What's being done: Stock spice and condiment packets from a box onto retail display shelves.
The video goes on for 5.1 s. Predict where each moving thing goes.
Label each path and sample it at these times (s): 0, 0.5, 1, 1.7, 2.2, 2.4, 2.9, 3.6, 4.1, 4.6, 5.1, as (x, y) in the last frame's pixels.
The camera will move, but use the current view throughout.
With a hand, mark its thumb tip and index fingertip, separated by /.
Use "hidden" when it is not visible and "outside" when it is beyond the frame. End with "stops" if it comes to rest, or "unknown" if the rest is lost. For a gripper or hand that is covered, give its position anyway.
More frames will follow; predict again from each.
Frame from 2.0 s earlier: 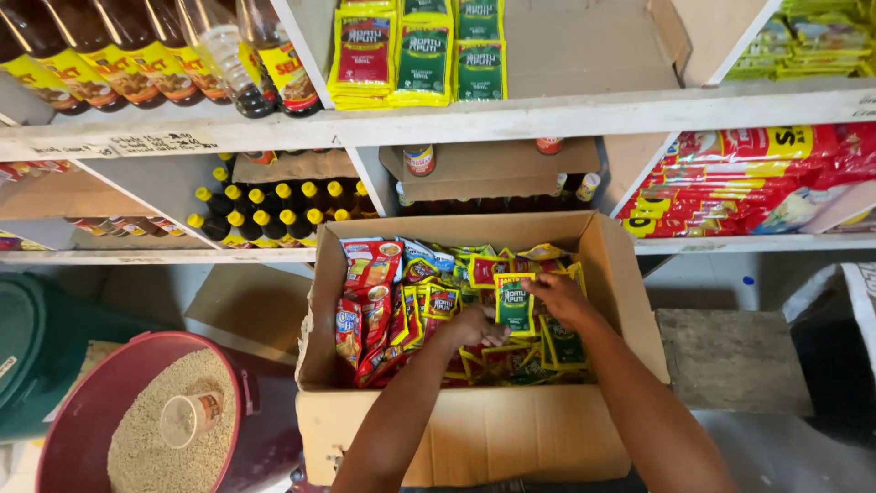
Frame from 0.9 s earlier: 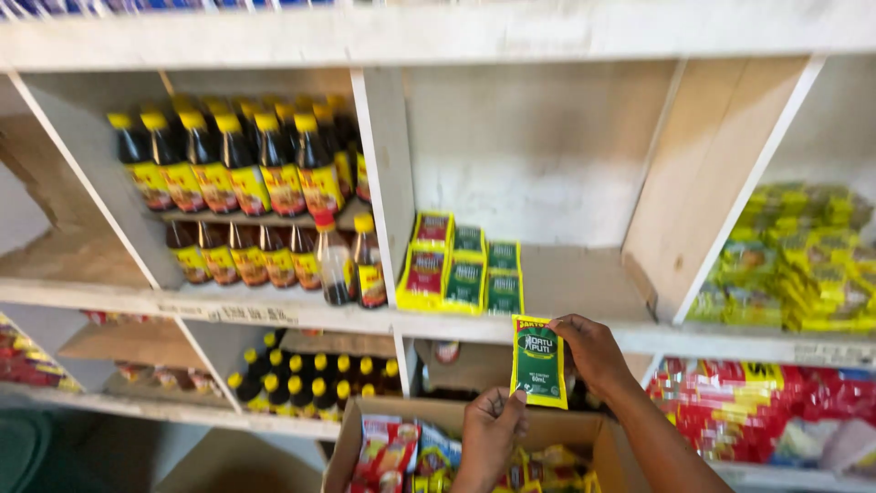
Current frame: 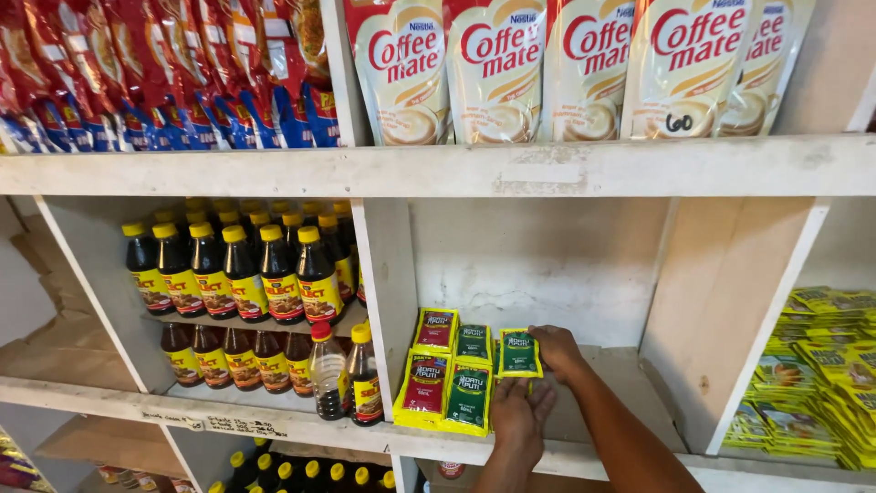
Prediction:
left hand: (522, 380)/(522, 371) (532, 386)/(514, 367) (530, 385)/(511, 370) (536, 391)/(522, 369) (540, 390)/(535, 364) (543, 392)/(527, 368) outside/(514, 489) outside outside outside outside
right hand: (530, 326)/(526, 337) (517, 328)/(528, 331) (521, 334)/(530, 337) (505, 354)/(504, 350) (506, 353)/(501, 343) (512, 339)/(509, 334) (523, 455)/(523, 471) outside outside outside outside

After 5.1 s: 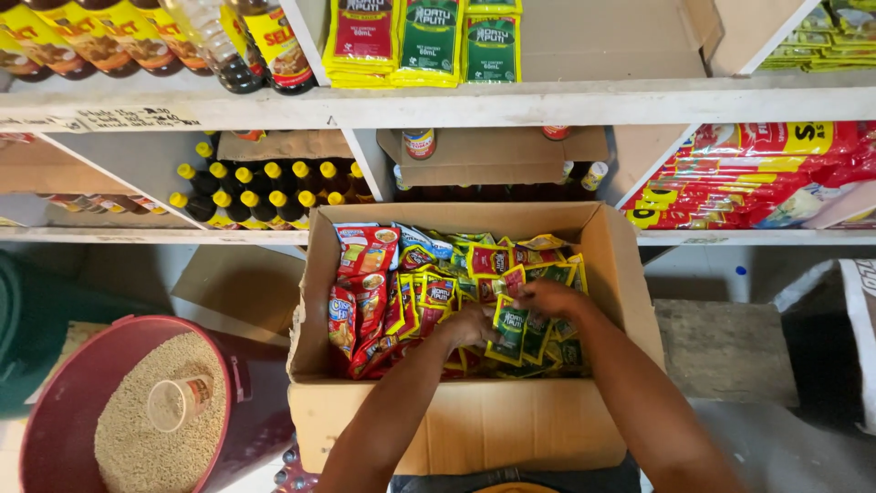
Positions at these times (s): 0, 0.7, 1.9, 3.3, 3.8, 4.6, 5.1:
green Datu Puti sachet: (509, 330) (501, 292) (526, 78) (500, 61) (501, 64) (504, 62) (513, 51)
left hand: (502, 343)/(506, 328) (498, 314)/(498, 304) (501, 111)/(497, 97) (566, 146)/(528, 88) (565, 154)/(529, 90) (565, 167)/(549, 104) (516, 250)/(512, 238)
right hand: (511, 303)/(512, 303) (513, 269)/(509, 271) (552, 35)/(544, 35) (504, 46)/(507, 29) (504, 41)/(505, 33) (500, 57)/(496, 36) (562, 161)/(555, 161)

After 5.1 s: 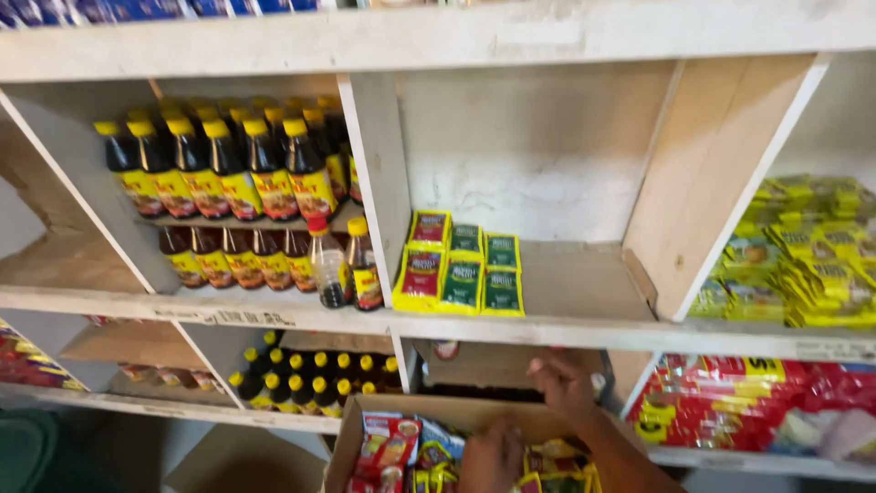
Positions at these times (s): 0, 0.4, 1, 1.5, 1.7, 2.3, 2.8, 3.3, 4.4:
green Datu Puti sachet: hidden outside outside outside outside (543, 483) (527, 468) (522, 462) (514, 276)
left hand: (517, 434)/(514, 422) (511, 480)/(510, 478) outside outside outside outside (535, 485)/(533, 483) (513, 465)/(518, 468) (494, 287)/(489, 278)
right hand: (544, 361)/(541, 360) (529, 492)/outside outside outside outside/(529, 486) (541, 447)/(541, 452) (540, 453)/(538, 460) (536, 451)/(538, 446) (533, 269)/(527, 267)

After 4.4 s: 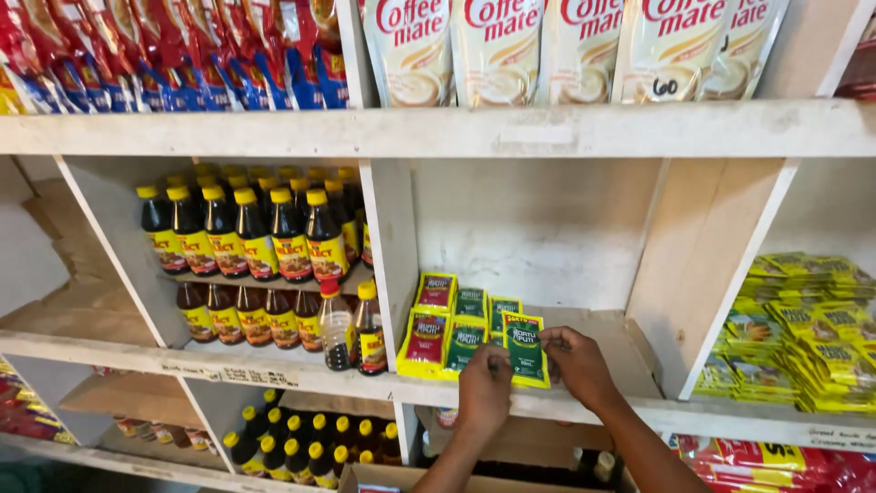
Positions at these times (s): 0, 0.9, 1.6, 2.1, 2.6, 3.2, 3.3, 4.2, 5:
green Datu Puti sachet: (526, 349) (512, 306) (513, 316) (514, 315) (515, 315) (508, 298) stops
left hand: (506, 360)/(501, 350) (502, 318)/(502, 318) (501, 310)/(498, 311) (506, 312)/(499, 312) (511, 309)/(503, 310) (523, 360)/(518, 355) (540, 415)/(532, 412) outside outside
right hand: (544, 342)/(538, 339) (524, 301)/(522, 300) (519, 313)/(521, 308) (515, 316)/(515, 302) (521, 312)/(515, 302) (523, 383)/(520, 378) (524, 460)/(519, 448) outside outside

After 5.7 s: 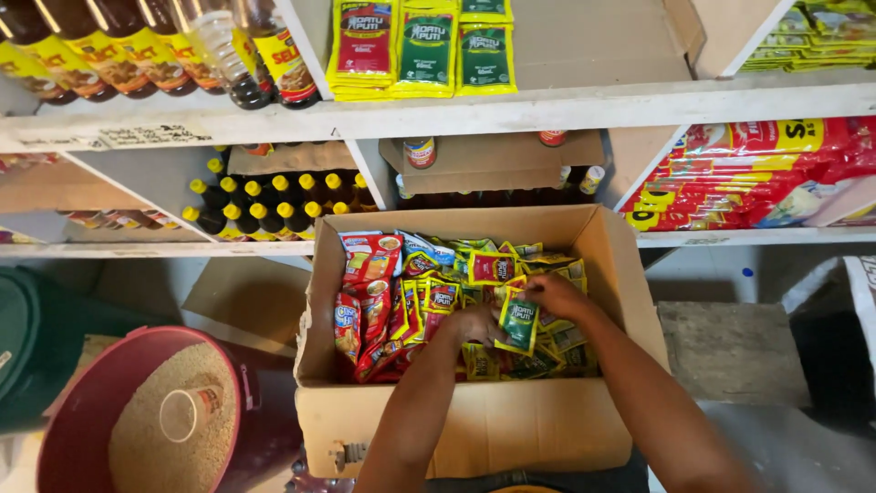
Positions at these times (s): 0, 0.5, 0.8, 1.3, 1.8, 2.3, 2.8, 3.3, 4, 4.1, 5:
green Datu Puti sachet: (517, 322) (514, 298) (514, 284) (517, 260) (519, 154) (496, 53) (493, 59) (491, 70) (490, 77) (490, 78) (486, 61)
left hand: (510, 343)/(514, 332) (509, 321)/(512, 307) (510, 306)/(513, 294) (512, 293)/(512, 276) (508, 190)/(512, 185) (485, 89)/(474, 71) (472, 100)/(472, 91) (447, 90)/(440, 49) (439, 104)/(438, 75) (442, 106)/(439, 78) (496, 123)/(491, 74)
right hand: (517, 296)/(523, 297) (525, 275)/(523, 278) (524, 272)/(521, 270) (535, 243)/(532, 246) (546, 125)/(541, 127) (522, 27)/(516, 35) (517, 37)/(513, 44) (512, 40)/(520, 37) (515, 45)/(516, 46) (515, 45)/(515, 49) (495, 56)/(485, 45)

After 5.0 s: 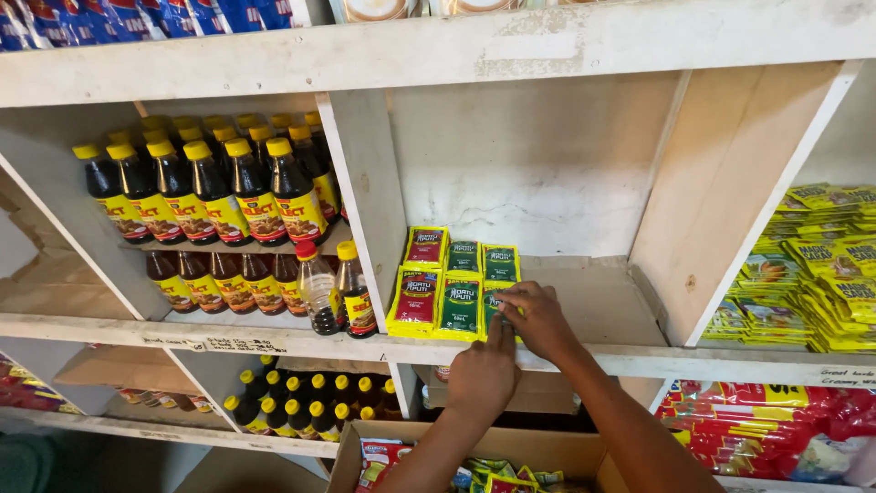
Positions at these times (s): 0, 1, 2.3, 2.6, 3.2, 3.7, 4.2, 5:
green Datu Puti sachet: hidden hidden hidden hidden outside outside outside (524, 487)
left hand: (505, 359)/(501, 323) (511, 488)/(501, 482) outside outside outside outside outside outside
right hand: (504, 308)/(497, 298) (507, 471)/(514, 482) outside outside outside outside (538, 488)/outside (541, 480)/(532, 474)

